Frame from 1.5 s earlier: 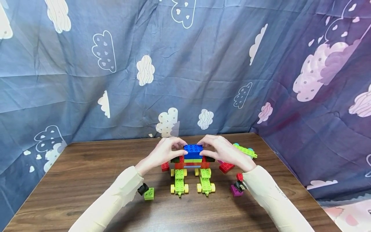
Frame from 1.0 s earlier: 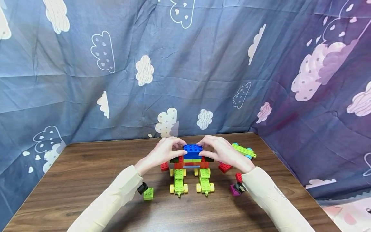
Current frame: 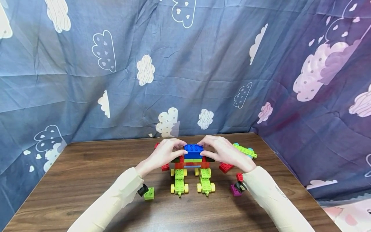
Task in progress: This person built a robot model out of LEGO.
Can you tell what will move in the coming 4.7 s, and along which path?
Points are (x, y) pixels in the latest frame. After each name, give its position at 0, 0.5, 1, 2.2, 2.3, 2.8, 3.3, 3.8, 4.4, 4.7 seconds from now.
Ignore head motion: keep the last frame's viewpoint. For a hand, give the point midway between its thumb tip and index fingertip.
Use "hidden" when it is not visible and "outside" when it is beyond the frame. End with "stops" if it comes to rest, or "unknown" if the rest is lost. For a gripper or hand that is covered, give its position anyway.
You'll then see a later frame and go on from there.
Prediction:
left hand: (193, 149) (193, 149) (193, 149) (192, 149) (192, 149) (192, 150) (189, 151) (185, 153) (179, 153) (174, 152)

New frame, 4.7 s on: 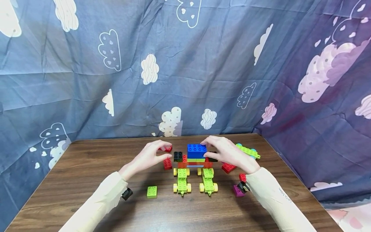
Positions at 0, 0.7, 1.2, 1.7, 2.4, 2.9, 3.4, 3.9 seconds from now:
red 2x4 brick: (168, 164) (168, 164) (167, 163) (162, 165) (162, 166) (160, 163) (158, 149) (167, 141)
left hand: (177, 151) (171, 160) (171, 162) (165, 164) (166, 166) (164, 162) (162, 149) (170, 140)

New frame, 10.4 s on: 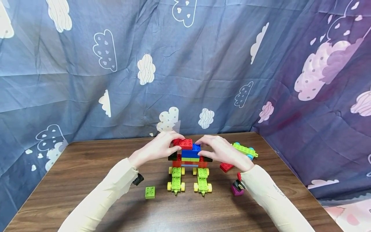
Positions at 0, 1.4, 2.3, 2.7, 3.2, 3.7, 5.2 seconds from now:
right hand: (203, 150) (203, 150) (203, 150) (203, 150) (203, 150) (203, 150) (228, 160)

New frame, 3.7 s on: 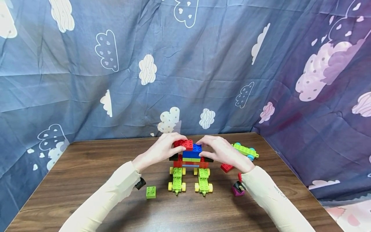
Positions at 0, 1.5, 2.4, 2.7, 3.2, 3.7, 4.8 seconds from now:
red 2x4 brick: (228, 167) (228, 167) (226, 169) (226, 170) (225, 171) (228, 164) (219, 144)
left hand: (193, 145) (183, 144) stops
right hand: (204, 150) (229, 161) (231, 171) (230, 171) (230, 172) (232, 165) (222, 145)

